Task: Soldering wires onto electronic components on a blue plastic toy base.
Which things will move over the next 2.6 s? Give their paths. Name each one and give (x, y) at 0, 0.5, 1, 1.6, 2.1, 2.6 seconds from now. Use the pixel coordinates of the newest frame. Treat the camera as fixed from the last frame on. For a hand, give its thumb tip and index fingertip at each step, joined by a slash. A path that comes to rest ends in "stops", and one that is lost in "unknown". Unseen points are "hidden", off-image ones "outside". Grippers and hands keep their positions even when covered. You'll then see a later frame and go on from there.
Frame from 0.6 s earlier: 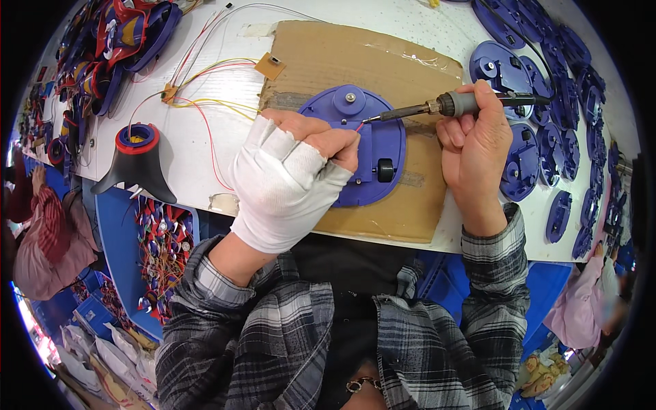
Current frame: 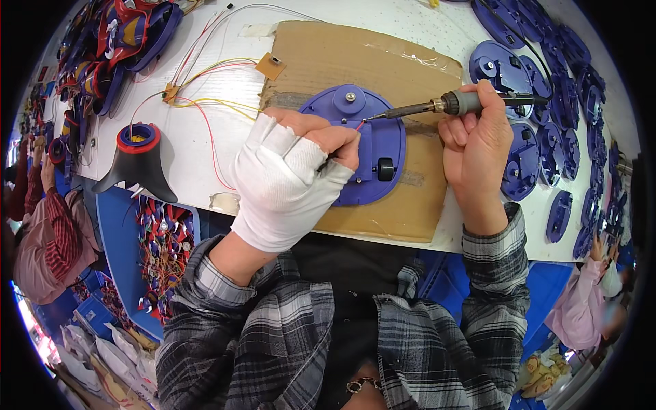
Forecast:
soldering iron: (462, 103) (466, 102) (468, 106) (453, 133) (442, 140) (439, 139)
thin black wire: (236, 9) hidden hidden (192, 182) (199, 189) (201, 181)
left hand: (340, 139)/(348, 133) outside (302, 2)/outside (307, 209)/(312, 207) (314, 200)/(322, 208) (320, 201)/(331, 217)

